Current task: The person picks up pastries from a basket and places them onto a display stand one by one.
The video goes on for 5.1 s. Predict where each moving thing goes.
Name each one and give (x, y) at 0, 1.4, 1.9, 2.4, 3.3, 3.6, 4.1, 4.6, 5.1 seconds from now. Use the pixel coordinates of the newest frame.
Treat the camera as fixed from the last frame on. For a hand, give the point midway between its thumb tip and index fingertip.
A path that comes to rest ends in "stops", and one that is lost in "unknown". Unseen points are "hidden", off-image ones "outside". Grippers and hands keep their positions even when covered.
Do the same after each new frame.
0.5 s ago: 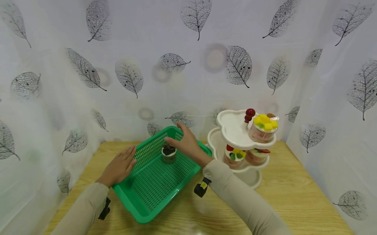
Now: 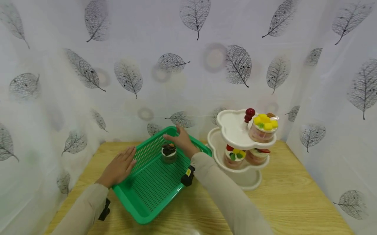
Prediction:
chocolate-topped dessert cup: (169, 154) (169, 154) (168, 157) (168, 157) (167, 158) (165, 157) (162, 151) (166, 150) (179, 155)
right hand: (170, 130) (170, 149) (170, 153) (169, 154) (167, 158) (164, 156) (162, 152) (167, 149) (180, 154)

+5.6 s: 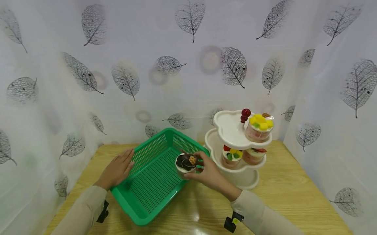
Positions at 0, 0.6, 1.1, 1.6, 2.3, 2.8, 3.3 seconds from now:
chocolate-topped dessert cup: (186, 165) (202, 177) (215, 185) (228, 186) (242, 179) (246, 177) (246, 177)
right hand: (188, 165) (204, 178) (216, 186) (231, 186) (244, 177) (248, 175) (248, 174)

